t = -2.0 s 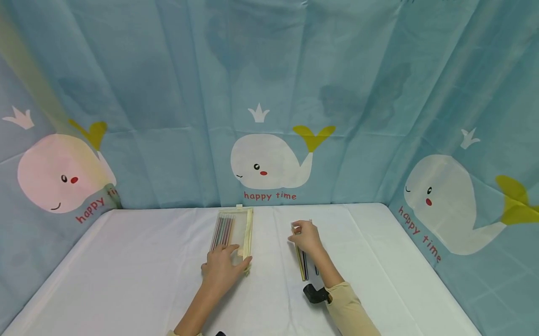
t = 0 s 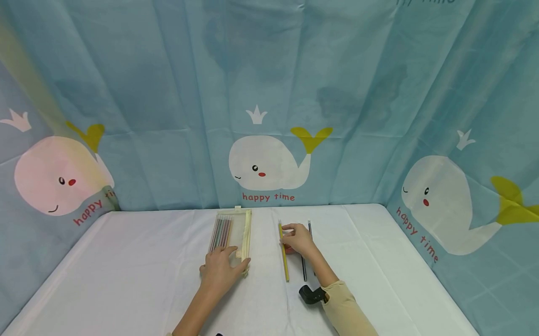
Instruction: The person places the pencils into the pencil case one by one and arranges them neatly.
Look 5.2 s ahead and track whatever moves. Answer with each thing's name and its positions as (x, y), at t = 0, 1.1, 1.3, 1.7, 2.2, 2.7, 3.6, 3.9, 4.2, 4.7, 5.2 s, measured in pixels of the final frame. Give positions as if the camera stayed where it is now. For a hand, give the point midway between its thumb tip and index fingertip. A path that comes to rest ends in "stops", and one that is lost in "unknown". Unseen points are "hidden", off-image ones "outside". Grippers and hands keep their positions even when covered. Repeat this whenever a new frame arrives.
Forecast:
yellow pencil: (284, 251) (275, 249) (273, 249) (270, 248) (264, 248) (258, 245) (249, 244) hidden hidden hidden hidden
right hand: (275, 236) (268, 232) (265, 231) (260, 233) (254, 234) (248, 232) (241, 229) (238, 228) (237, 229) (240, 230) (247, 231)

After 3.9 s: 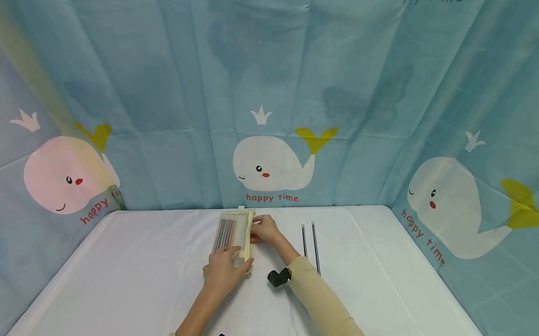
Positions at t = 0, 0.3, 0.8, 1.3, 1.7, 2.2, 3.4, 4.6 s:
right hand: (242, 228) (241, 229) (243, 230) (250, 231) (259, 231) (271, 230) (297, 231) (291, 242)

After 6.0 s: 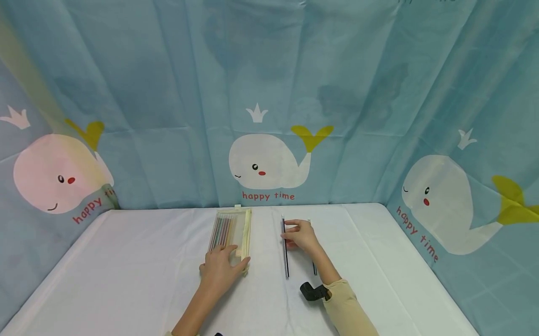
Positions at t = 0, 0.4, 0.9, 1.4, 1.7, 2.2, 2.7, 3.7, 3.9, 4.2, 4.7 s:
dark striped pencil: (286, 248) (279, 250) (274, 252) (269, 251) (265, 249) (259, 247) (252, 245) hidden hidden hidden hidden
right hand: (278, 231) (271, 233) (265, 235) (260, 235) (256, 233) (249, 231) (243, 229) (236, 228) (236, 228) (237, 228) (247, 228)

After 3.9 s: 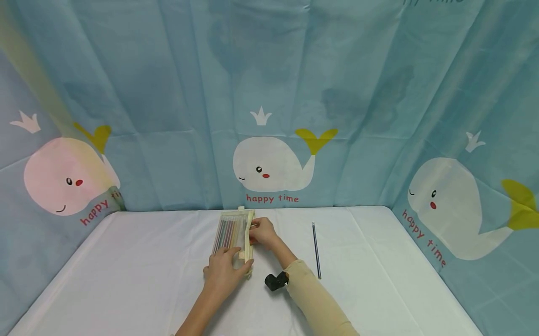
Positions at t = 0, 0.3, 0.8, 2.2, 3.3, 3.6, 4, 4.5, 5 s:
right hand: (239, 231) (241, 231) (251, 230) (283, 229) (305, 224) (308, 226) (307, 232) (304, 237) (304, 238)

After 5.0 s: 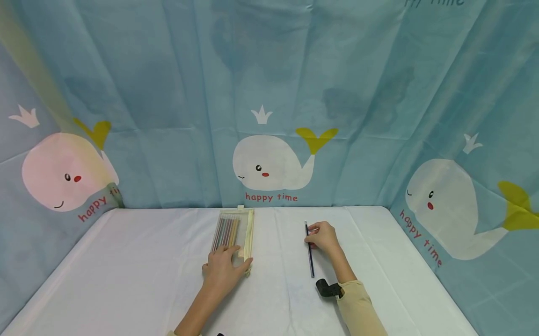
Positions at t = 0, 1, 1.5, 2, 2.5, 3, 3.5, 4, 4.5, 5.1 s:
dark blue striped pencil: (309, 249) (300, 249) (294, 250) (285, 252) (279, 253) (274, 251) (267, 249) (262, 248) (256, 247) (253, 245)
right hand: (303, 237) (295, 234) (286, 234) (275, 238) (268, 237) (263, 235) (256, 234) (250, 234) (245, 232) (242, 228)

